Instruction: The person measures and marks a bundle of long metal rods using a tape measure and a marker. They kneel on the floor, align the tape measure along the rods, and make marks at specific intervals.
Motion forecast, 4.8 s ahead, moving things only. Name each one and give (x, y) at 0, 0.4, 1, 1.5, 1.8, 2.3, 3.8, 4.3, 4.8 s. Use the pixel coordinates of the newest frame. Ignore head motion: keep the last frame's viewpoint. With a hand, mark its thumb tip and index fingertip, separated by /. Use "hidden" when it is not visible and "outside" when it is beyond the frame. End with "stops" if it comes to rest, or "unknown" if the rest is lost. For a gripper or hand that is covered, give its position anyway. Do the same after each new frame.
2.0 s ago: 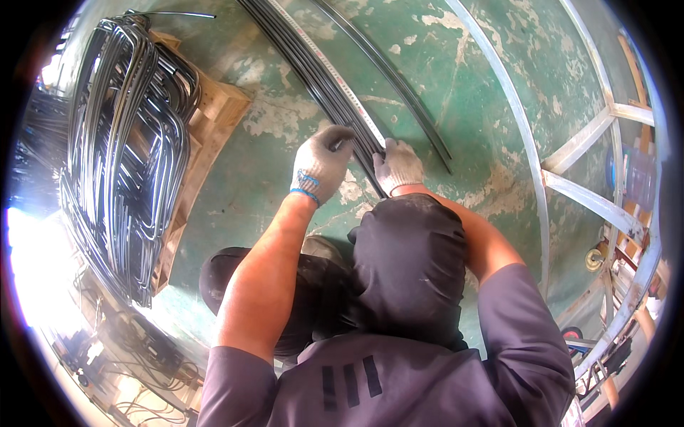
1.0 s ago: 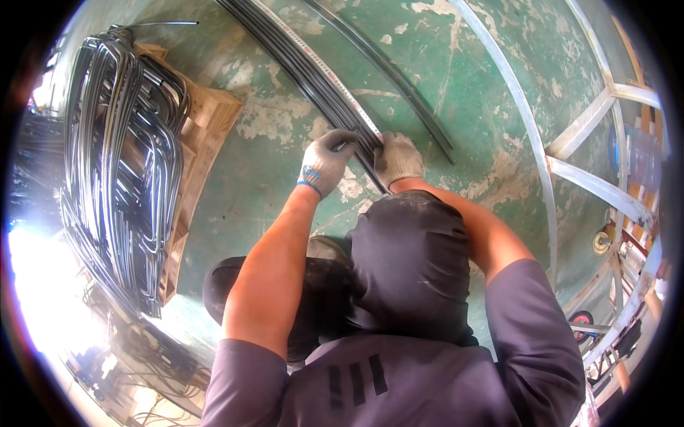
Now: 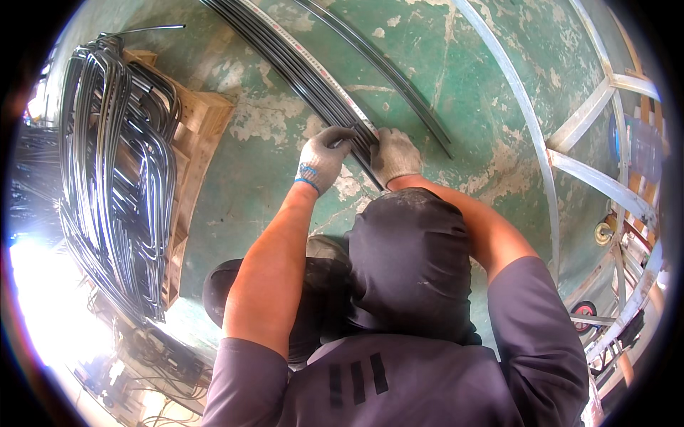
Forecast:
tape measure: (318, 68) (319, 69) (319, 70) (320, 69) (321, 69) (321, 70) (323, 79) (298, 54) (292, 35)
black marker: (339, 142) (339, 141) (340, 142) (340, 141) (336, 137) (330, 114) (239, 132) (292, 136) (313, 131)
left hand: (349, 144)/(352, 135) (347, 143)/(351, 134) (348, 144)/(352, 135) (347, 143)/(352, 134) (345, 142)/(347, 132) (338, 124)/(341, 111) (252, 141)/(252, 120) (309, 139)/(308, 124) (328, 134)/(328, 120)

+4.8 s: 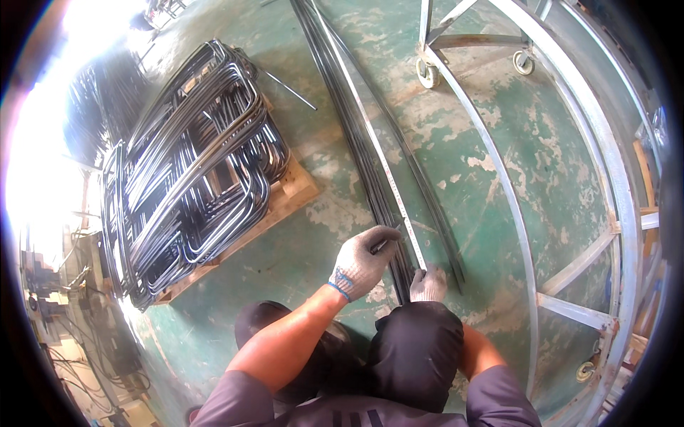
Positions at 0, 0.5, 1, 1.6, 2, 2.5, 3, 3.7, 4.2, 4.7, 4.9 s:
tape measure: (383, 160) (382, 160) (383, 158) (381, 157) (381, 157) (380, 167) (388, 211) (383, 187) stops
black marker: (385, 241) (394, 240) (395, 242) (396, 242) (396, 243) (386, 249) (378, 261) (380, 258) stops
left hand: (394, 247)/(396, 238) (400, 249)/(403, 239) (402, 250)/(405, 241) (401, 251)/(405, 242) (401, 251)/(406, 242) (394, 252)/(395, 243) (382, 265)/(385, 259) (383, 261)/(387, 255) (384, 261)/(389, 256) stops
right hand: (421, 272)/(427, 267) (424, 275)/(431, 269) (427, 276)/(434, 270) (429, 278)/(436, 271) (428, 275)/(435, 268) (416, 268)/(420, 265) (405, 269)/(414, 264) (402, 273)/(408, 257) stops

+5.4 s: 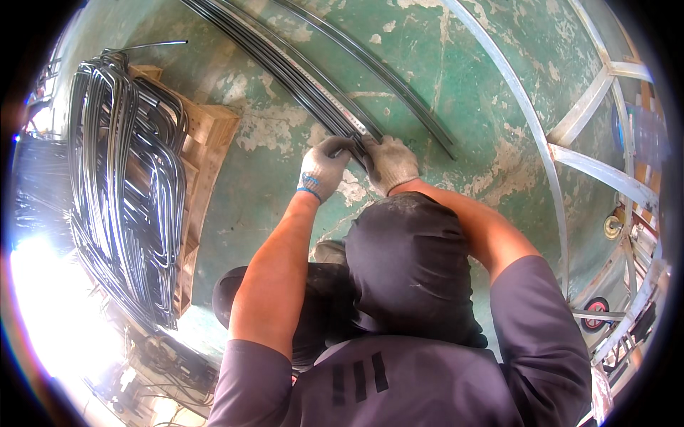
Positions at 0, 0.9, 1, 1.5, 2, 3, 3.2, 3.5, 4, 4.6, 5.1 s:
tape measure: (308, 78) (308, 78) (310, 79) (296, 75) (307, 93) (285, 68) (283, 66) (290, 70) (292, 73) (292, 74) (268, 52)
black marker: (340, 151) (328, 143) (323, 128) (274, 126) (259, 103) (276, 115) (278, 116) (303, 145) (327, 159) (333, 155) (339, 156)
left hand: (347, 153)/(351, 145) (335, 146)/(338, 135) (327, 139)/(329, 127) (283, 135)/(284, 117) (243, 143)/(253, 118) (258, 149)/(266, 126) (269, 150)/(274, 131) (300, 162)/(304, 150) (330, 168)/(336, 159) (338, 163)/(343, 152) (341, 163)/(344, 154)

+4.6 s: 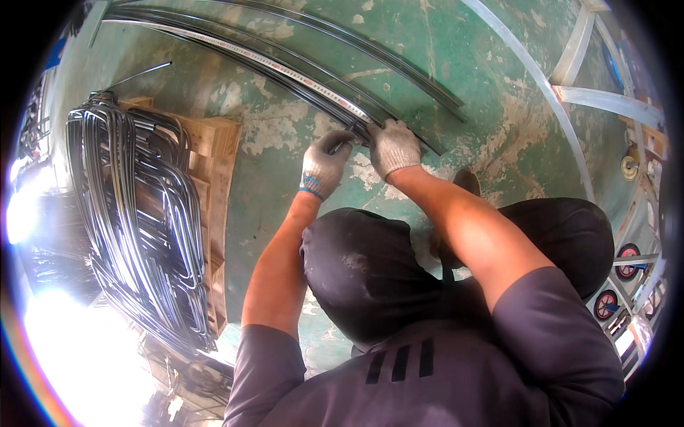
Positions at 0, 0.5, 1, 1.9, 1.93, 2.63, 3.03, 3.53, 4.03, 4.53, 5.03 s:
tape measure: (283, 70) (254, 56) (258, 59) (275, 67) stops
black marker: (342, 141) (349, 141) (350, 143) (345, 141) (345, 141) (345, 140) (344, 140) (344, 139) (344, 138) (324, 129) (332, 140)
left hand: (349, 148)/(351, 137) (352, 148)/(353, 139) (353, 149)/(356, 139) (350, 146)/(352, 137) (351, 147)/(353, 137) (351, 146)/(353, 137) (351, 146)/(353, 137) (351, 146)/(352, 136) (345, 148)/(350, 135) (329, 140)/(332, 129) (336, 152)/(337, 140)

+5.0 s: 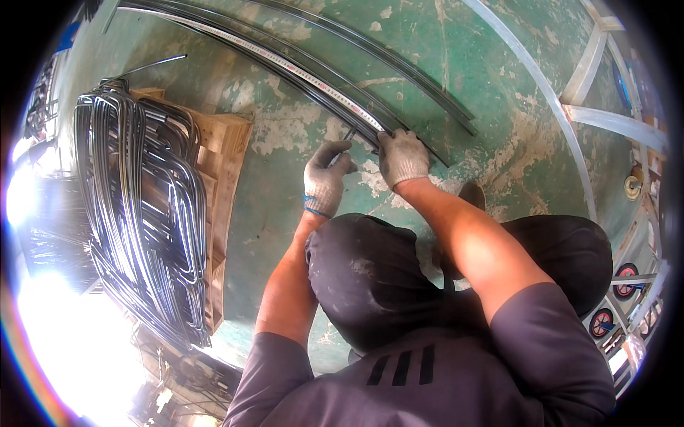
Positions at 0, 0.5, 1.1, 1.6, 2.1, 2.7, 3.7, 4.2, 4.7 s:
tape measure: (294, 69) (295, 70) (274, 85) (277, 81) (290, 79) (294, 93) (287, 95) (274, 115) (275, 121)
black marker: (343, 145) (338, 153) (322, 151) (305, 164) (309, 163) (327, 161) (313, 151) (331, 161) (325, 162)
bundle of long metal rods: (281, 70) (281, 70) (281, 70) (281, 70) (281, 70) (281, 70) (281, 70) (281, 70) (295, 74)
left hand: (346, 157)/(348, 146) (341, 165)/(343, 154) (325, 167)/(325, 154) (311, 177)/(311, 164) (313, 180)/(314, 168) (330, 176)/(331, 166) (321, 161)/(323, 155) (332, 161)/(338, 162) (325, 166)/(333, 168)
right hand: (386, 148)/(384, 140) (385, 147)/(383, 140) (383, 170)/(378, 158) (379, 181)/(378, 172) (365, 168)/(365, 156) (374, 160)/(376, 148) (369, 165)/(373, 156) (362, 167)/(372, 168) (403, 146)/(405, 145)

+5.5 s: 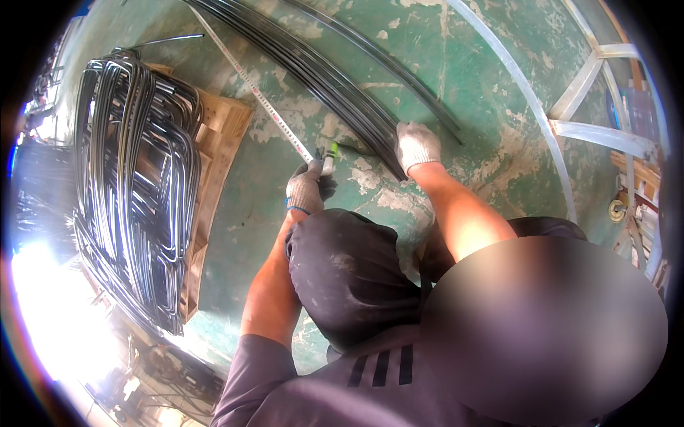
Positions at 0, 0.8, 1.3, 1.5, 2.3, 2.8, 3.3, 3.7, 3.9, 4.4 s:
tape measure: (269, 110) (262, 119) (262, 120) (258, 117) (260, 118) (268, 128) (268, 130) (269, 130) (267, 125) (250, 101)
black marker: (316, 156) (311, 165) (311, 166) (310, 165) (313, 164) (313, 167) (312, 169) (312, 167) stops
bundle of long metal rods: (310, 70) (302, 76) (304, 77) (303, 76) (329, 67) (328, 86) (322, 93) (322, 92) (317, 85) (271, 50)
left hand: (314, 161)/(321, 163) (312, 170)/(319, 174) (312, 171)/(319, 175) (313, 170)/(319, 174) (313, 169)/(321, 173) stops
right hand: (403, 137)/(404, 136) (390, 151)/(394, 151) (393, 152)/(393, 151) (389, 152)/(391, 151) (414, 142)/(428, 156) (385, 161)/(391, 150) (391, 156)/(393, 154) (392, 152)/(396, 150) (400, 161)/(404, 157) (387, 158)/(393, 135)

